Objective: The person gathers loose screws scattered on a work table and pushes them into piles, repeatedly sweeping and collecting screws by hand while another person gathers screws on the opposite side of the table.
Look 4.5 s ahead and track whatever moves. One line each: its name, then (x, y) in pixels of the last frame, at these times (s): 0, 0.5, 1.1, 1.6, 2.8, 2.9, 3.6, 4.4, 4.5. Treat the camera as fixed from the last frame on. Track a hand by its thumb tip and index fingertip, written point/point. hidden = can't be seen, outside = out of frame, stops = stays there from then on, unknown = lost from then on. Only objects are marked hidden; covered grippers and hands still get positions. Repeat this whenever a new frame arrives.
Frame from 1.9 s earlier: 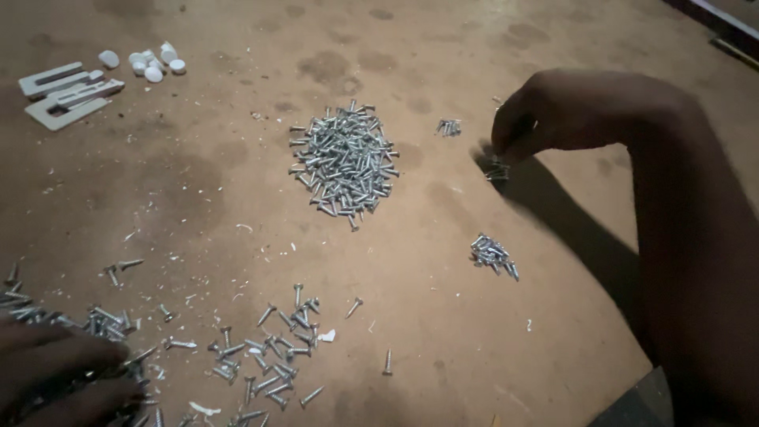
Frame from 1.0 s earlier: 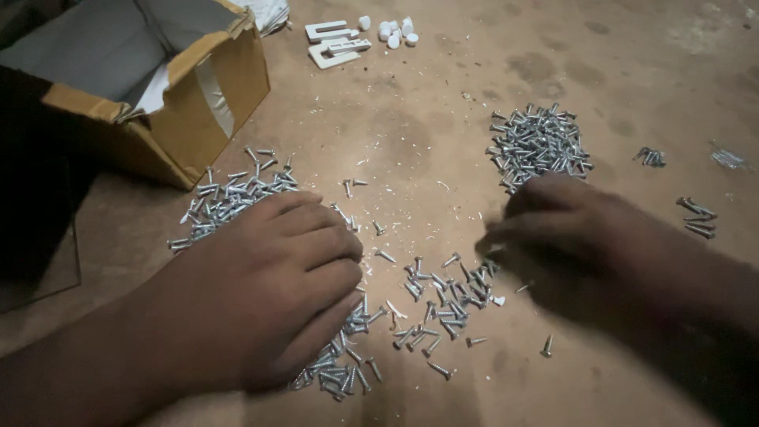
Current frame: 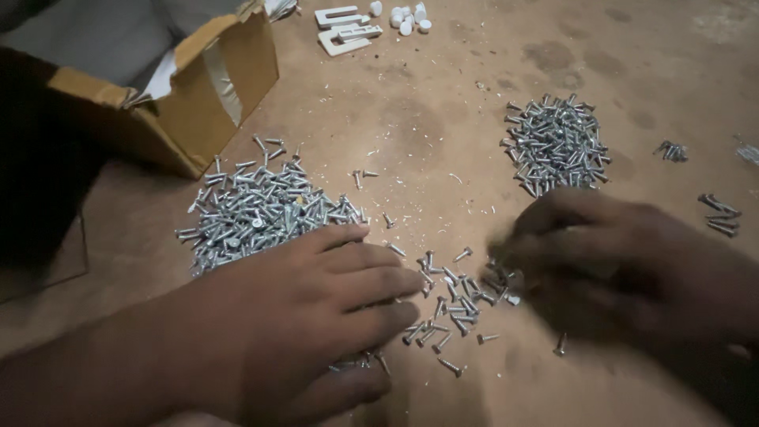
small bunch of silver screws: (499, 280) (505, 272) (514, 267) stops
left hand: (380, 385)/(415, 314) (385, 381)/(408, 306) (380, 366)/(375, 311) (374, 404)/(418, 318) (307, 366)/(429, 270) (303, 327)/(419, 248) (319, 282)/(381, 226) (315, 280)/(378, 217) (313, 281)/(376, 218)
right hand: (550, 295)/(505, 270) (534, 313)/(508, 293) (554, 303)/(524, 267) (538, 263)/(491, 239) (598, 195)/(569, 169) (569, 222)/(538, 190) (553, 242)/(519, 220) (599, 259)/(553, 224) (634, 210)/(604, 181)

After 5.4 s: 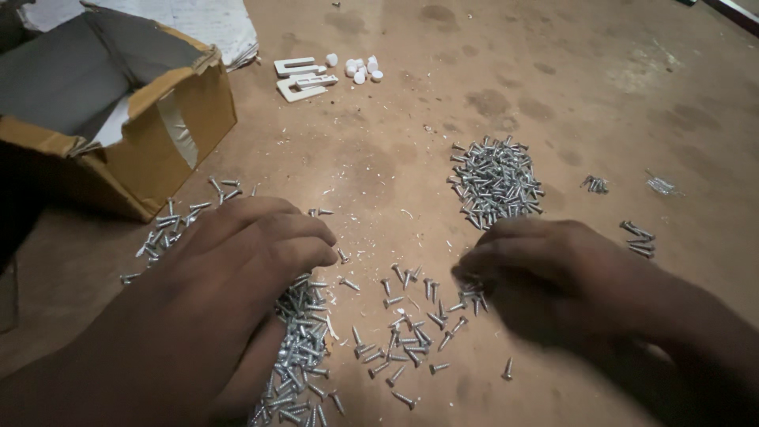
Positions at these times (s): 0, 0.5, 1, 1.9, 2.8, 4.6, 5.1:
small bunch of silver screws: (472, 292) (467, 315) (479, 305) (474, 283) (513, 189) hidden hidden
single silver screw: (508, 369) (508, 369) (508, 369) (508, 369) (508, 369) (521, 213) hidden
left hand: (260, 318)/(325, 254) (267, 319)/(325, 248) (265, 324)/(324, 262) (266, 315)/(323, 257) (269, 321)/(329, 269) unknown
right hand: (499, 295)/(463, 272) (486, 349)/(454, 309) (551, 269)/(519, 244) (497, 328)/(469, 309) (541, 195)/(532, 172) (532, 236)/(523, 215) (440, 324)/(429, 288)

